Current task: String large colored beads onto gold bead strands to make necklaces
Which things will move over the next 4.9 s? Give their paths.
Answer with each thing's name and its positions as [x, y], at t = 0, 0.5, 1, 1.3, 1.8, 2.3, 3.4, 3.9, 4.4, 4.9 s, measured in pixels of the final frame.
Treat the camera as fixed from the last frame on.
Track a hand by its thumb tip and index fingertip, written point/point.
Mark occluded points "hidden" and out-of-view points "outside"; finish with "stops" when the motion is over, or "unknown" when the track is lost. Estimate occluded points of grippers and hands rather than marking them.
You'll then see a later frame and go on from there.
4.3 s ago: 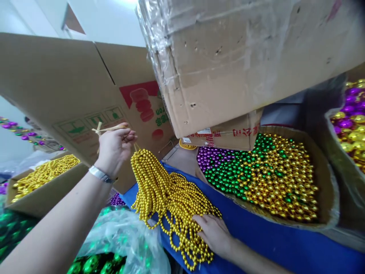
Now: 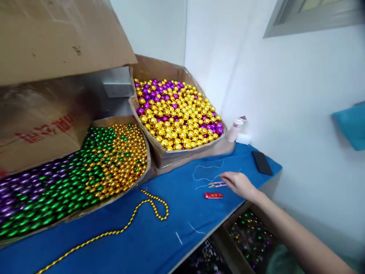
single gold bead strand: [134, 213] [134, 213] [134, 213] [134, 213] [134, 213] [134, 213] [134, 213] [134, 213] [134, 213] [127, 228]
tan tie string: hidden hidden hidden hidden hidden hidden hidden [228, 198] [281, 229] hidden
pink thread snips: [217, 184] [175, 210] [91, 262] outside outside outside outside [274, 215] [302, 221] [179, 206]

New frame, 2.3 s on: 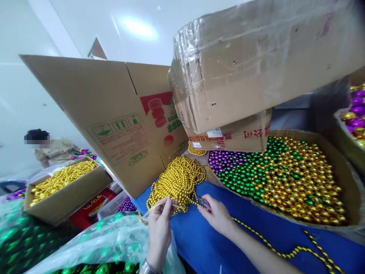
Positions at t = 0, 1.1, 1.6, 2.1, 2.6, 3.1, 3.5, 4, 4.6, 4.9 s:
single gold bead strand: [279, 255] [279, 255] [279, 255] [279, 255] [280, 238] [270, 234] [283, 236] [293, 242] [285, 239] [281, 236]
tan tie string: [153, 209] [214, 244] hidden hidden hidden hidden hidden hidden hidden hidden
pink thread snips: [204, 204] [260, 253] hidden hidden outside [356, 244] outside outside outside outside
left hand: [171, 199]/[172, 198] [245, 247]/[249, 250] unknown
right hand: [200, 205]/[199, 202] [250, 258]/[240, 256] unknown

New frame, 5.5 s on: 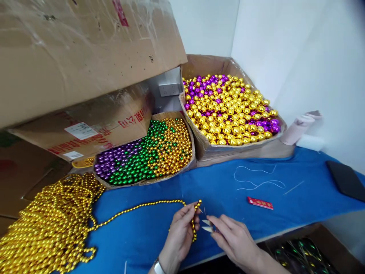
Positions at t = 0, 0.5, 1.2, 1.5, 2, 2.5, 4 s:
pink thread snips: [209, 226] [208, 215] [209, 215] [211, 210] [214, 209] [214, 208] hidden
left hand: [196, 207]/[198, 203] [197, 207]/[199, 206] [202, 211]/[199, 203] [204, 211]/[205, 203] [201, 209]/[205, 211] [200, 210]/[204, 213] [200, 208]/[201, 205]
right hand: [213, 233]/[205, 220] [209, 219]/[204, 218] [209, 213]/[205, 218] [211, 209]/[210, 218] [210, 206]/[213, 218] [209, 206]/[212, 217] unknown

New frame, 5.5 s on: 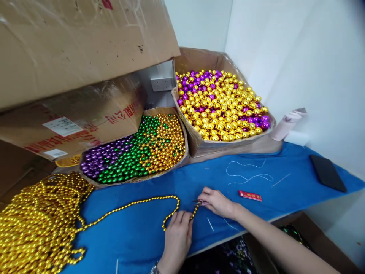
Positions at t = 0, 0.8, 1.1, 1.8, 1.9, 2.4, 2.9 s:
pink thread snips: [203, 201] [203, 198] [206, 203] [210, 198] [204, 204] [195, 216] [192, 218]
left hand: [190, 219]/[193, 219] [196, 210]/[198, 209] [195, 211]/[198, 211] [195, 210]/[196, 204] [191, 206]/[194, 203] [174, 212]/[177, 210] [178, 213]/[180, 212]
right hand: [202, 204]/[199, 205] [205, 201]/[203, 203] [207, 205]/[203, 205] [204, 202]/[204, 202] [199, 208]/[197, 207] [198, 217]/[189, 214] [198, 215]/[194, 216]

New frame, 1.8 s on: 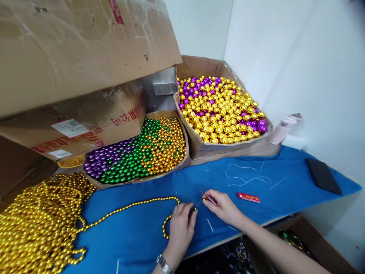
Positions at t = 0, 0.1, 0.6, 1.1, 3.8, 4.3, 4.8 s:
pink thread snips: [210, 199] [204, 204] [195, 217] [193, 219] [201, 183] [206, 182] [206, 182]
left hand: [195, 210]/[196, 205] [191, 206]/[195, 203] [175, 212]/[178, 210] [179, 213]/[181, 212] unknown
right hand: [204, 202]/[204, 202] [199, 208]/[198, 207] [198, 217]/[189, 214] [198, 216]/[194, 216] [202, 185]/[198, 179] [200, 200]/[201, 202] [213, 190]/[211, 194]

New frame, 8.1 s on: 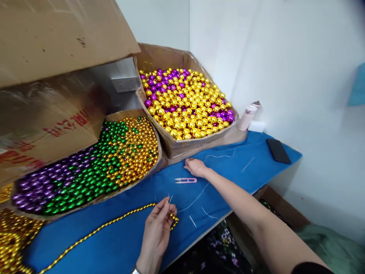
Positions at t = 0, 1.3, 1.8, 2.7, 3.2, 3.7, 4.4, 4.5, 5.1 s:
single gold bead strand: [140, 209] [148, 205] [148, 204] [137, 212] stops
long white thread: [206, 179] [206, 173] [206, 173] [206, 173] [202, 172] stops
short white thread scrap: [209, 215] [211, 213] [263, 216] hidden hidden hidden hidden hidden hidden
left hand: [170, 204]/[168, 198] [175, 204]/[174, 198] [176, 205]/[174, 197] [178, 211]/[177, 201] [176, 214]/[177, 218] [175, 211]/[176, 215] [175, 212]/[175, 218] [175, 213]/[176, 217] [176, 214]/[178, 219]
right hand: [185, 168]/[185, 164] [213, 219]/[213, 213] [269, 219]/[271, 224] [184, 212]/[182, 215] [181, 198]/[184, 206] [179, 213]/[178, 218] [181, 200]/[187, 209] [181, 197]/[188, 208] [184, 195]/[187, 205]

